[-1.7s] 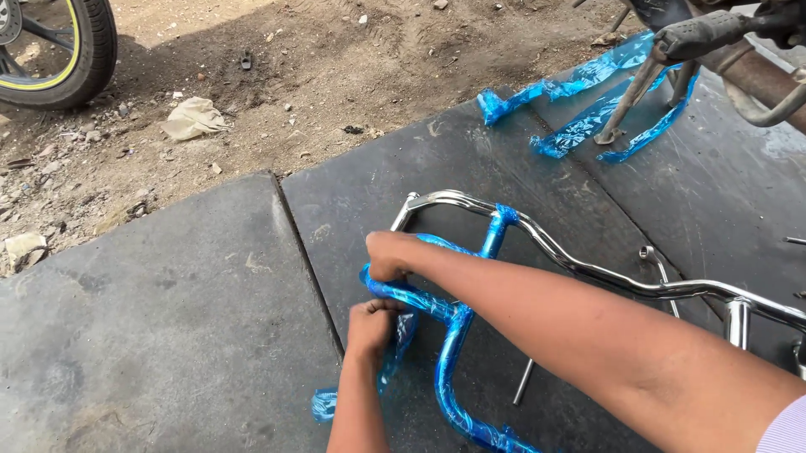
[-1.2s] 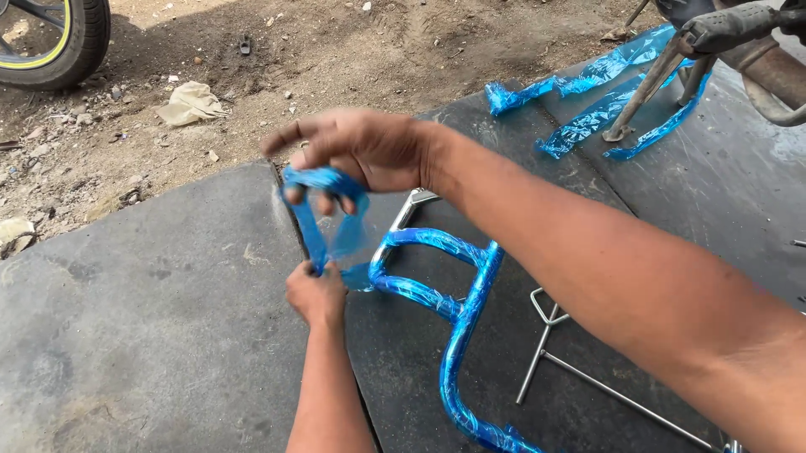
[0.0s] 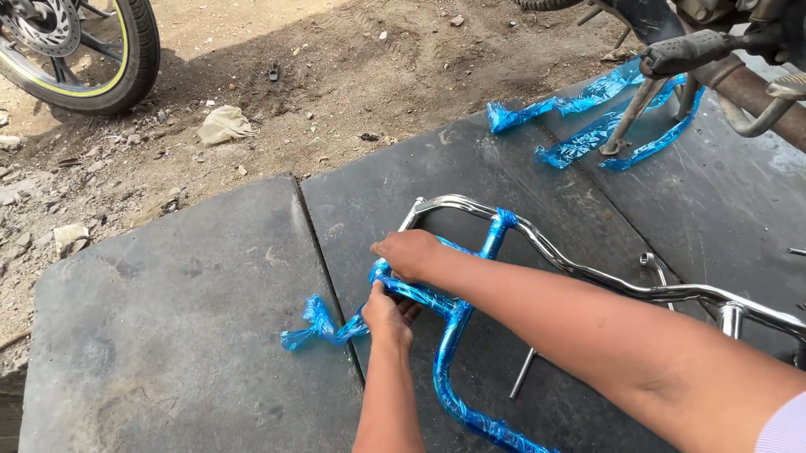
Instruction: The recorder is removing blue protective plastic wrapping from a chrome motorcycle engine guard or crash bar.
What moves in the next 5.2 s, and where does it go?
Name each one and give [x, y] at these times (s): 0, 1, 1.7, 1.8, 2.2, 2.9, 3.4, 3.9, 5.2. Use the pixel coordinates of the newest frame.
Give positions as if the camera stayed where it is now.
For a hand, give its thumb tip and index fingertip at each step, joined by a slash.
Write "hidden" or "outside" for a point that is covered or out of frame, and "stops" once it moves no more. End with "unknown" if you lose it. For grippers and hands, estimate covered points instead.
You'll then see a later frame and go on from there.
chrome motorcycle crash bar: [567, 346] [532, 335] [566, 352] [569, 354] [574, 362] [586, 380] [607, 392] [644, 405] [583, 347]
long blue plastic wrap strip: [330, 325] [303, 200] [355, 329] [362, 331] [385, 281] [381, 268] [384, 261] [392, 289] [298, 347]
left hand: [375, 281]/[394, 279] [338, 299]/[323, 301] [432, 322]/[437, 316] [422, 358]/[424, 358] [367, 280]/[359, 270] [374, 291]/[347, 247] [339, 268]/[334, 263] [382, 394]/[356, 428] [395, 284]/[406, 309]
right hand: [396, 272]/[382, 251] [308, 153]/[266, 136] [411, 271]/[389, 259] [397, 263]/[380, 250] [260, 286]/[224, 253] [422, 284]/[421, 274] [450, 288]/[453, 277] [439, 293]/[431, 284] [419, 312]/[414, 290]

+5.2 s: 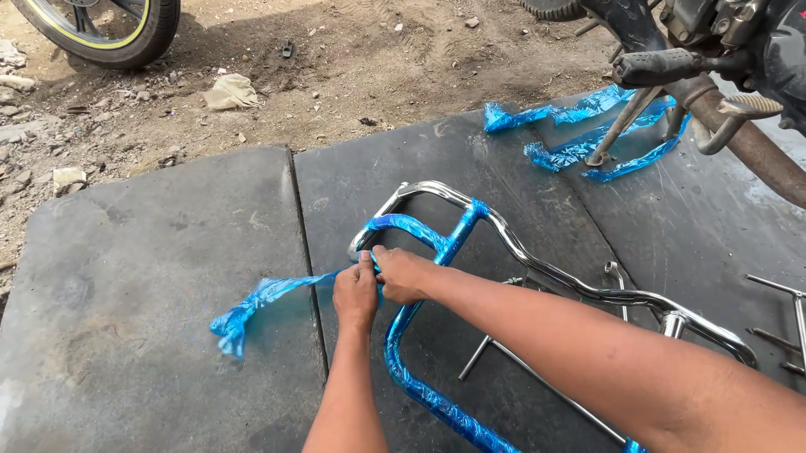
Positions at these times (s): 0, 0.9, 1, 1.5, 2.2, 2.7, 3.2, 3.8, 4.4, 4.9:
chrome motorcycle crash bar: [529, 333] [519, 333] [512, 333] [512, 334] [509, 322] [499, 320] [501, 311] [531, 324] [520, 358] [516, 367]
long blue plastic wrap strip: [264, 296] [266, 297] [259, 305] [254, 308] [259, 312] [256, 308] [258, 310] [266, 400] stops
blue plastic wrap strip: [375, 264] [375, 264] [375, 264] [375, 264] [375, 264] [375, 264] [375, 264] [374, 261] [371, 314] [371, 336]
left hand: [365, 252]/[373, 279] [359, 273]/[358, 287] [355, 277]/[355, 293] [354, 281]/[356, 301] [341, 282]/[357, 303] [337, 288]/[363, 310] [338, 291]/[359, 306] [340, 313]/[324, 316] [333, 311]/[354, 307] [340, 298]/[359, 303]
right hand: [382, 280]/[381, 260] [359, 285]/[361, 265] [353, 289]/[360, 282] [352, 292]/[357, 270] [344, 293]/[353, 273] [349, 287]/[348, 262] [355, 282]/[350, 262] [384, 261]/[380, 251] [366, 289]/[368, 277] [354, 328]/[355, 322]

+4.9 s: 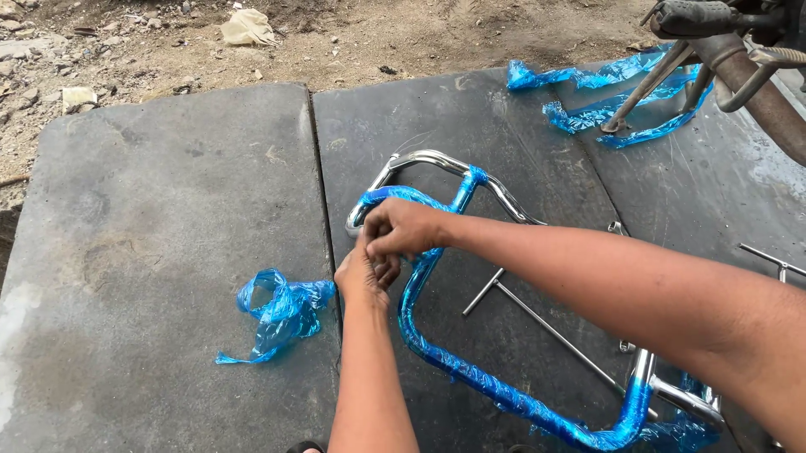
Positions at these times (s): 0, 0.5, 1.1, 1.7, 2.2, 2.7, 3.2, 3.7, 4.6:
chrome motorcycle crash bar: [523, 302] [525, 304] [529, 305] [530, 306] [533, 307] [535, 297] stops
blue plastic wrap strip: [393, 255] [397, 248] [387, 287] [416, 287] [428, 272] [437, 272] [400, 178] [335, 210] [452, 116]
left hand: [359, 228]/[375, 239] [398, 255]/[398, 253] [353, 239]/[366, 246] [402, 261]/[409, 265] [394, 223]/[394, 228] [422, 228]/[419, 224] [422, 225]/[433, 219] [439, 211]/[428, 236] [417, 216]/[418, 210]
right hand: [374, 252]/[374, 248] [402, 232]/[395, 224] [388, 266]/[369, 266] [450, 259]/[426, 252] [448, 248]/[452, 242] [441, 251]/[445, 251] [409, 145]/[390, 126] [452, 246]/[462, 231] [467, 141]/[445, 90]

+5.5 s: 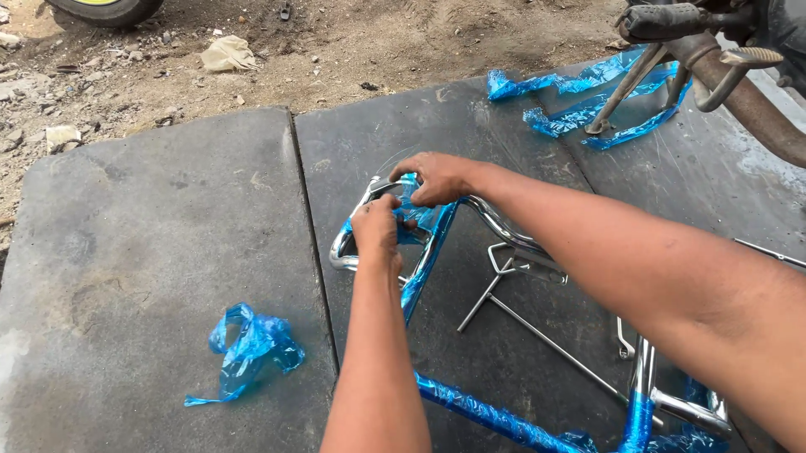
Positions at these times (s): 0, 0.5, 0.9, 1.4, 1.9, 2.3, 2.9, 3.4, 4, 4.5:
chrome motorcycle crash bar: [523, 317] [525, 305] [518, 316] [524, 319] [525, 309] [522, 305] [529, 280] [524, 306] [526, 314] [523, 301]
blue plastic wrap strip: [416, 211] [398, 150] [377, 121] [357, 222] [353, 216] [344, 217] [383, 143] [388, 242] [386, 246] [364, 176]
left hand: [394, 197]/[396, 199] [415, 56]/[411, 72] [332, 89]/[330, 99] [397, 226]/[389, 228] [341, 104]/[332, 90] [336, 222]/[324, 226] outside/[348, 14] [392, 234]/[369, 226] [372, 218]/[353, 224] [361, 106]/[350, 90]
right hand: [415, 191]/[397, 170] [389, 192]/[404, 189] [404, 122]/[402, 119] [384, 194]/[407, 216] [367, 197]/[378, 205] [391, 201]/[394, 202] [378, 133]/[377, 133] [378, 199]/[414, 223] [383, 207]/[406, 223] [355, 172]/[357, 174]

